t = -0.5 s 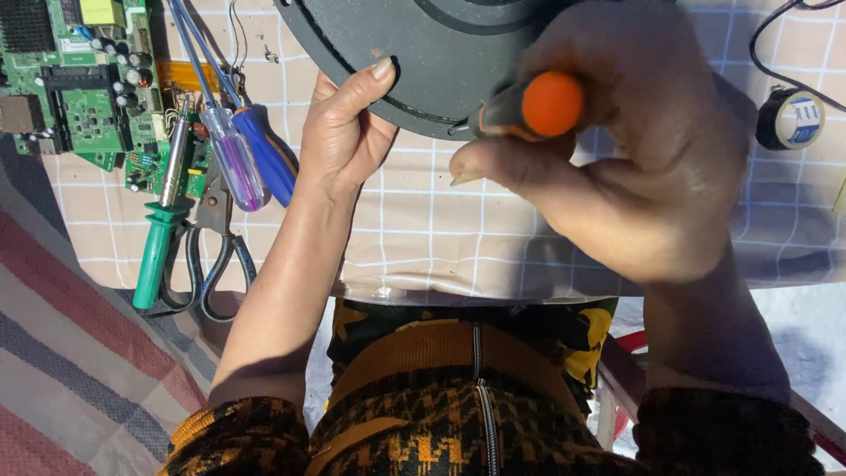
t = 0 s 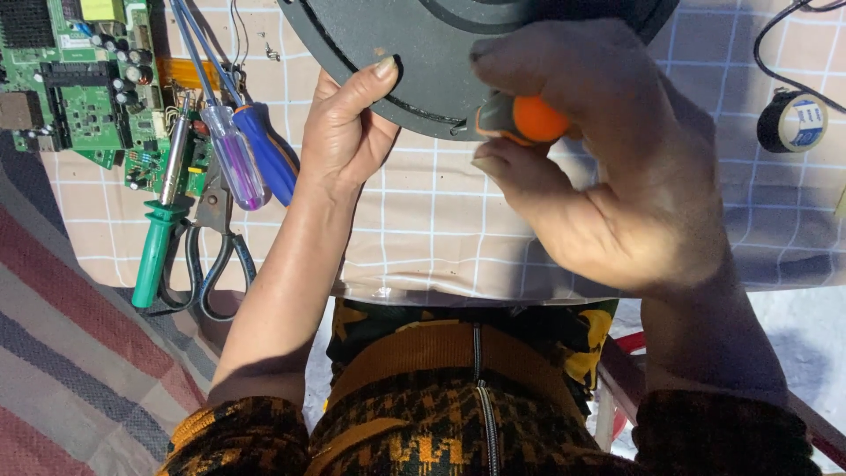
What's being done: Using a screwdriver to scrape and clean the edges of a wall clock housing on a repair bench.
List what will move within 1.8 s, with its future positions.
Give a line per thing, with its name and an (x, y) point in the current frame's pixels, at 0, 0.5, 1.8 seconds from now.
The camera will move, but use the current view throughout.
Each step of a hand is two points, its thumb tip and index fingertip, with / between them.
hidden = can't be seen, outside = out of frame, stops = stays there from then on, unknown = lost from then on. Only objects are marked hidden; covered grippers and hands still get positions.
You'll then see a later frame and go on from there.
orange and black screwdriver: (521, 118) (529, 114) (577, 152)
left hand: (389, 70)/(383, 32) (390, 72)/(377, 38) (390, 71)/(384, 48)
right hand: (485, 129)/(505, 67) (463, 153)/(548, 79) (557, 177)/(605, 124)

